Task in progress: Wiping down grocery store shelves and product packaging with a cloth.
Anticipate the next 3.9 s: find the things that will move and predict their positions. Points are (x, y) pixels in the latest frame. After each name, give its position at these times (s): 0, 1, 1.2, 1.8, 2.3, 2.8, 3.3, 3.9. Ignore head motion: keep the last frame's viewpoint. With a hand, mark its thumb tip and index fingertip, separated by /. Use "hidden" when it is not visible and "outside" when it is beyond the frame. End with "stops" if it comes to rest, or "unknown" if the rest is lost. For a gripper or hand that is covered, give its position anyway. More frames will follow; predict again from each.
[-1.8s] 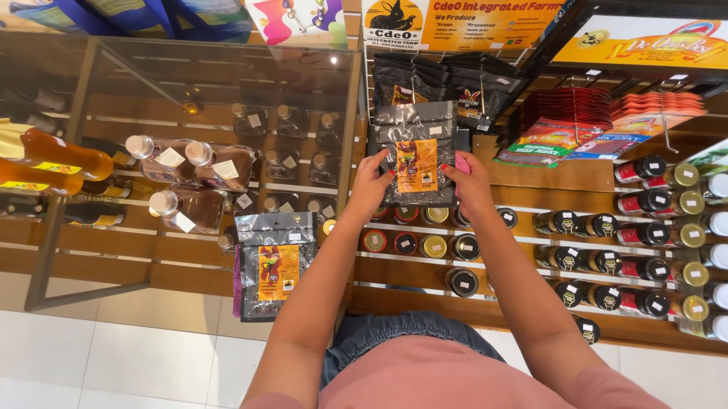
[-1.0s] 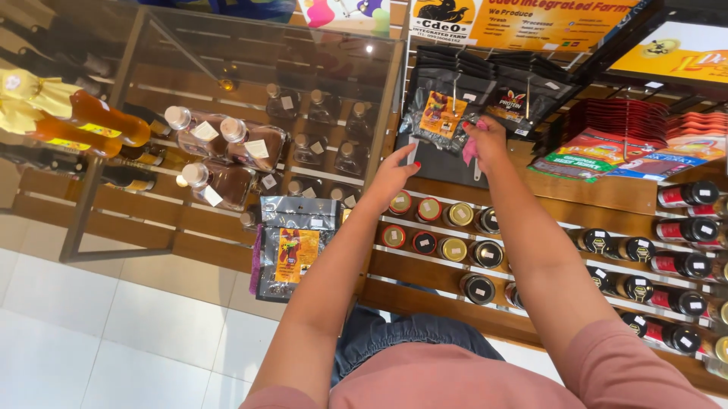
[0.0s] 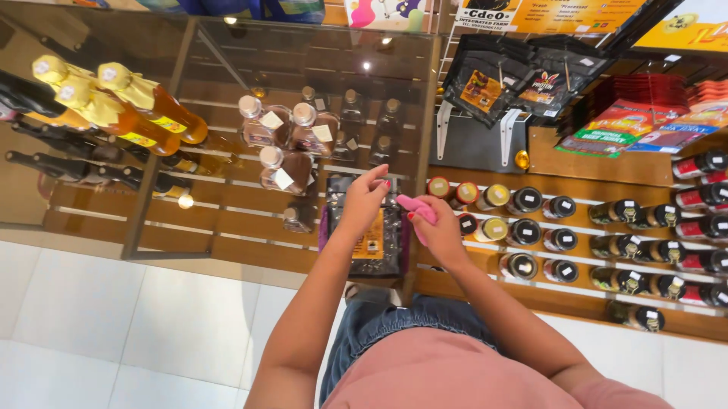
pink cloth: (417, 211) (383, 224) (359, 228) (374, 177) (398, 183) (422, 193) (484, 205) (381, 222)
black pouch with orange label: (366, 231) (367, 233) (373, 237) (392, 228) (369, 209) (371, 194) (418, 178) (397, 169)
left hand: (387, 185)/(386, 166) (358, 229)/(360, 215) (364, 240)/(379, 211) (366, 227)/(386, 203) (339, 182)/(379, 180) (330, 171)/(371, 167) (362, 172)/(355, 139) (359, 190)/(406, 193)
right hand: (414, 217)/(417, 201) (374, 244)/(379, 218) (357, 257)/(355, 225) (368, 213)/(369, 178) (397, 209)/(402, 175) (423, 213)/(418, 179) (450, 220)/(456, 176) (374, 255)/(371, 223)

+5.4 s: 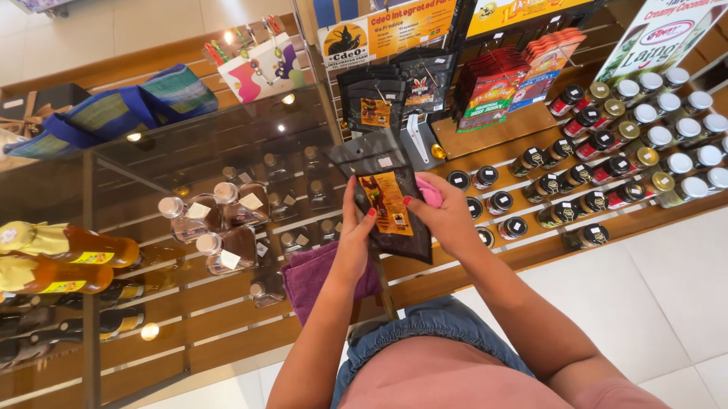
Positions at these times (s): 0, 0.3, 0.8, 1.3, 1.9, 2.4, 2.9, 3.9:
pink cloth: (429, 193) (450, 174) (451, 137) (432, 115) (407, 106) (396, 104) (443, 110) (444, 73)
black pouch with orange label: (384, 198) (401, 191) (409, 153) (395, 132) (376, 121) (360, 106) stops
left hand: (373, 209)/(355, 177) (390, 212)/(376, 179) (396, 171)/(379, 148) (384, 147)/(366, 126) (381, 141)/(355, 125) (379, 140)/(358, 127) (414, 128)/(410, 118) (422, 118)/(414, 107)
right hand: (406, 200)/(404, 178) (429, 183)/(427, 166) (436, 144)/(434, 134) (418, 122)/(419, 112) (396, 110)/(395, 104) (386, 97)/(389, 89) (447, 86)/(446, 97) (443, 61)/(449, 49)

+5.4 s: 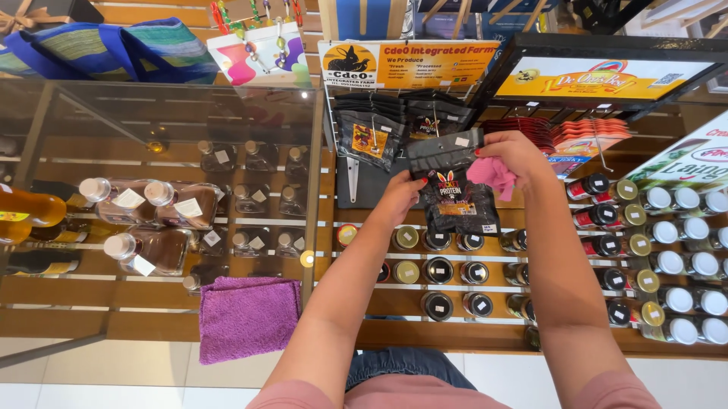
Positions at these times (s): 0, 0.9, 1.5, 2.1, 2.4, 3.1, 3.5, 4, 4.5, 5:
pink cloth: (490, 175) (306, 303) (340, 276) (452, 174) (457, 140) (461, 157) (473, 176) (480, 196) (485, 211) (359, 281)
black rabbit jerky pouch: (453, 187) (260, 299) (258, 303) (242, 304) stops
black rabbit jerky pouch: (432, 120) (432, 120) (432, 120) (432, 120) (432, 120) (434, 139) (439, 157) (440, 179) (438, 186) (313, 259)
left hand: (425, 182)/(427, 174) (220, 295)/(225, 288) (237, 268)/(219, 251) (416, 163)/(413, 144) (430, 147)/(411, 118) (431, 149)/(406, 125) (432, 162)/(406, 144) (426, 186)/(402, 170) (415, 200)/(393, 175) (271, 283)/(254, 254)
right hand: (479, 152)/(476, 151) (287, 288)/(292, 281) (334, 259)/(334, 251) (463, 154)/(467, 147) (463, 125)/(472, 113) (465, 140)/(461, 145) (472, 154)/(475, 158) (474, 171)/(472, 169) (477, 184)/(472, 181) (344, 256)/(342, 254)

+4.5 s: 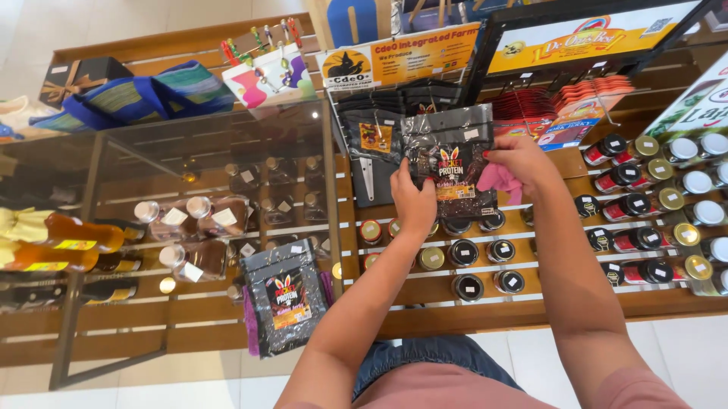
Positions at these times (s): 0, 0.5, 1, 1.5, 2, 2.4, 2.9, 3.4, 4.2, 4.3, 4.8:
pink cloth: (499, 181) (383, 264) (324, 293) (379, 260) (456, 174) (455, 124) (460, 134) (479, 157) (499, 188) (488, 195) (360, 280)
black rabbit jerky pouch: (450, 165) (339, 250) (299, 290) (289, 300) (289, 294) (289, 294) (289, 294) (289, 294) (289, 294) (289, 294) hidden
black rabbit jerky pouch: (432, 98) (432, 98) (432, 98) (432, 98) (432, 98) (432, 98) (437, 113) (451, 151) (448, 174) (435, 177) (308, 280)
left hand: (427, 180)/(403, 159) (301, 273)/(283, 248) (266, 311)/(249, 294) (316, 264)/(303, 246) (427, 182)/(420, 164) (435, 145)/(421, 124) (433, 140)/(416, 120) (437, 153)/(423, 132) (416, 173)/(400, 147) (399, 180)/(386, 149) (271, 286)/(253, 258)
right hand: (487, 156)/(482, 153) (366, 242)/(364, 241) (312, 278)/(320, 271) (371, 239)/(375, 238) (458, 152)/(458, 152) (458, 106)/(466, 99) (463, 116)/(466, 121) (474, 135)/(475, 144) (486, 162)/(479, 161) (475, 168)/(469, 167) (342, 257)/(342, 256)

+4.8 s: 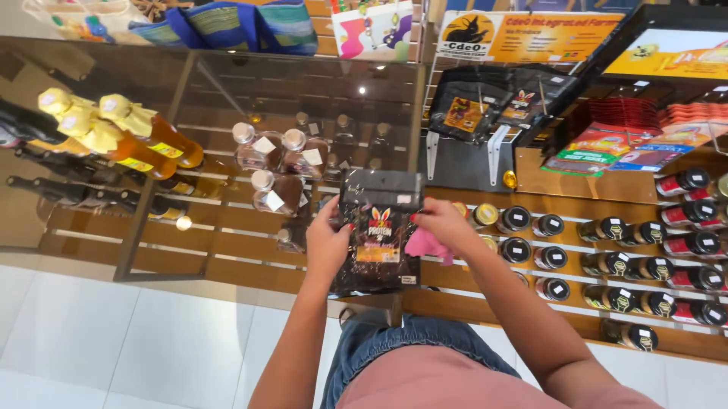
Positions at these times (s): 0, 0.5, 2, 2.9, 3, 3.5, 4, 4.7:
pink cloth: (428, 244) (397, 251) (553, 125) (575, 144) (577, 148) (603, 167) (614, 171) (581, 190)
black rabbit jerky pouch: (379, 232) (359, 245) (353, 242) stops
black rabbit jerky pouch: (524, 100) (524, 100) (524, 100) (534, 131) (533, 137) (545, 161) (552, 169) (520, 173)
left hand: (349, 226)/(339, 195) (328, 247)/(319, 227) (531, 143)/(523, 118) (532, 143)/(509, 117) (529, 145)/(507, 121) (527, 156)/(526, 151) (531, 163)/(522, 160) (493, 173)/(479, 160)
right hand: (417, 218)/(415, 218) (387, 232)/(396, 225) (567, 104)/(583, 89) (584, 120)/(581, 120) (584, 122)/(582, 122) (592, 140)/(591, 141) (601, 147)/(599, 146) (569, 161)/(568, 152)

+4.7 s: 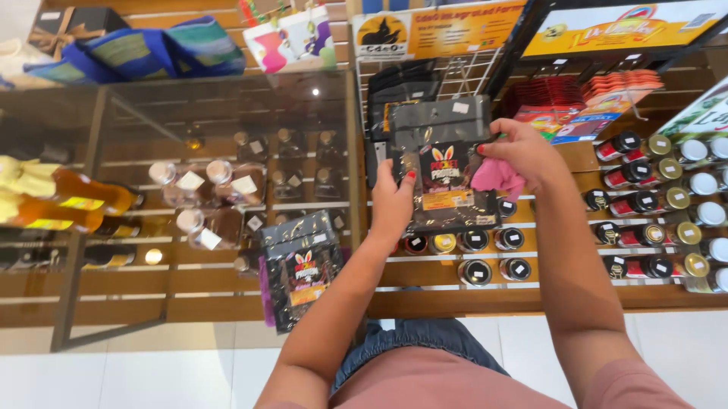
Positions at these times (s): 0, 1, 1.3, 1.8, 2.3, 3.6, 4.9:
pink cloth: (497, 177) (356, 264) (348, 271) (290, 285) (283, 249) (312, 288) (329, 254)
black rabbit jerky pouch: (445, 167) (314, 263) (312, 263) (319, 246) (335, 254) (310, 206) (337, 201)
left hand: (411, 176)/(397, 164) (277, 274)/(269, 274) (281, 266)/(282, 255) (278, 255)/(303, 247) (281, 251)/(315, 237) (303, 270)/(323, 234) (298, 229)/(351, 213)
right hand: (481, 151)/(479, 142) (344, 241)/(357, 236) (339, 253)/(344, 247) (288, 309)/(274, 278) (287, 278)/(266, 256) (315, 302)/(307, 271) (318, 281)/(325, 234)

